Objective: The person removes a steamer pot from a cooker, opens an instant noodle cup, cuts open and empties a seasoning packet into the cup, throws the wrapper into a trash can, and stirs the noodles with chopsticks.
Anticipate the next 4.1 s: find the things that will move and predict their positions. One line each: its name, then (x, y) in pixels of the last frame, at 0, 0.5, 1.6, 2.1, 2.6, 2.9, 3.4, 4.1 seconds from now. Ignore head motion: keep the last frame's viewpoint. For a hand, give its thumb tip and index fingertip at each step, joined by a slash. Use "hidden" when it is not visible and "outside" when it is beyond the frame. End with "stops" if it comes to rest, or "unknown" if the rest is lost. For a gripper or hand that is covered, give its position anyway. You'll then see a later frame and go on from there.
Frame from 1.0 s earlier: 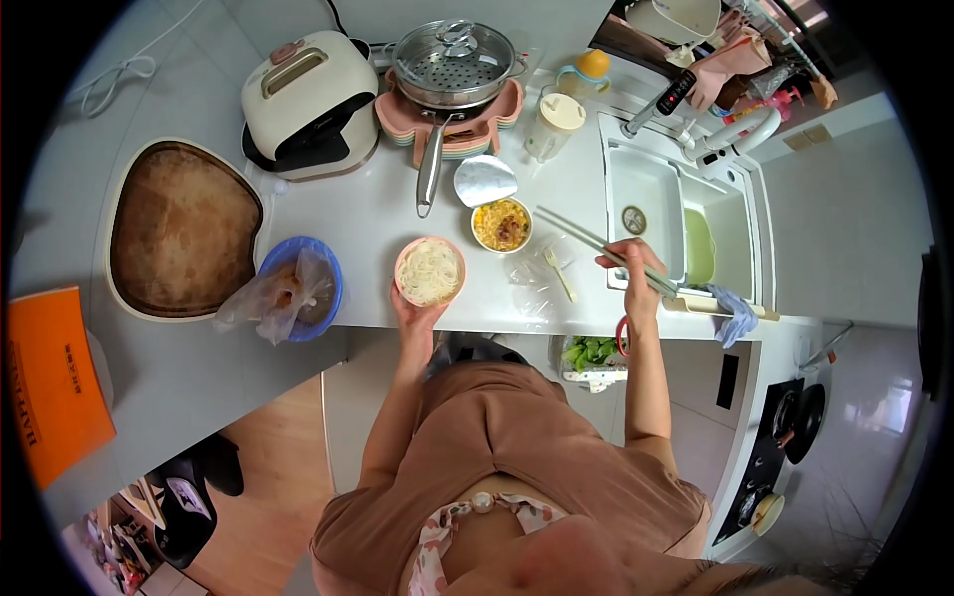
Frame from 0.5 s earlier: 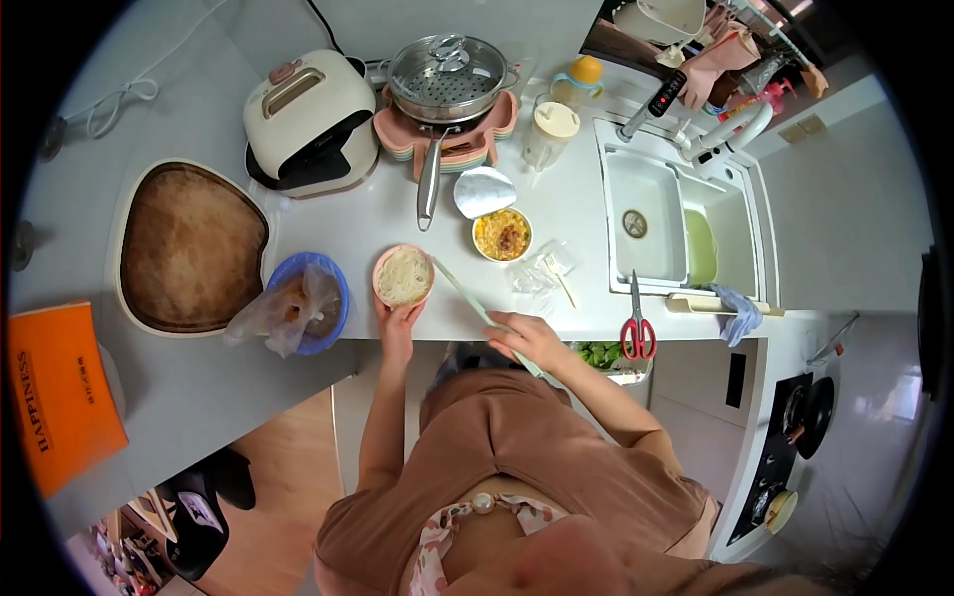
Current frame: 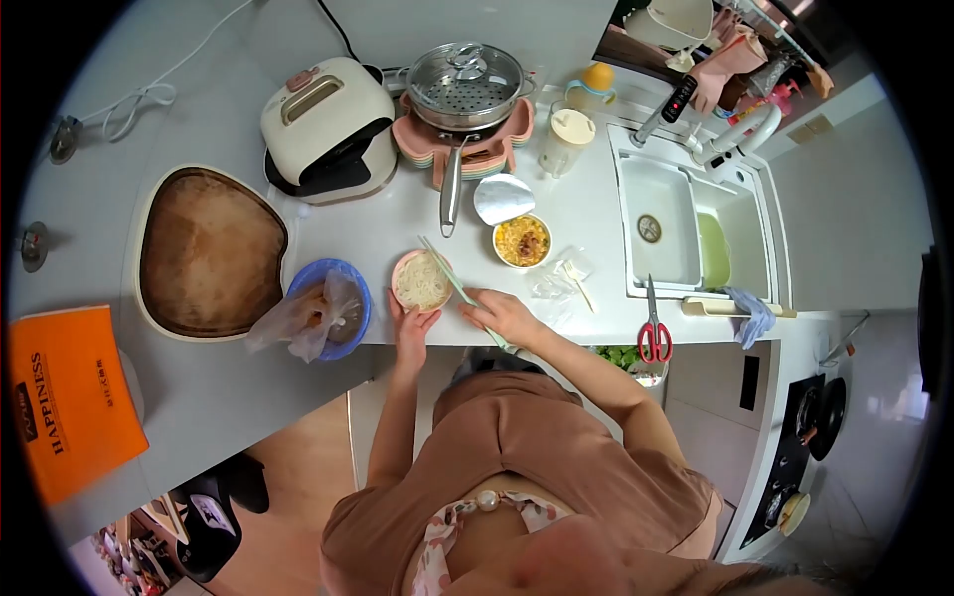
pair of pale green chopsticks: (465, 294) (442, 278) (437, 273) (554, 324) (574, 266) (573, 264) (652, 357) (728, 549)
instant noodle cup with foil lid: (522, 240) (522, 240) (522, 240) (522, 240) (521, 243) (521, 241) (606, 297) (746, 508)
left hand: (417, 305)/(394, 289) (423, 352)/(411, 336) (433, 320)/(436, 310) (485, 325)/(476, 296) (532, 272)/(499, 224) (532, 272)/(500, 223) (598, 337)/(596, 266) (730, 526)/(757, 493)
right hand: (475, 320)/(465, 306) (452, 305)/(437, 288) (458, 319)/(440, 292) (521, 304)/(518, 293) (550, 229)/(550, 229) (550, 228)/(549, 229) (647, 304)/(640, 300) (754, 523)/(751, 515)

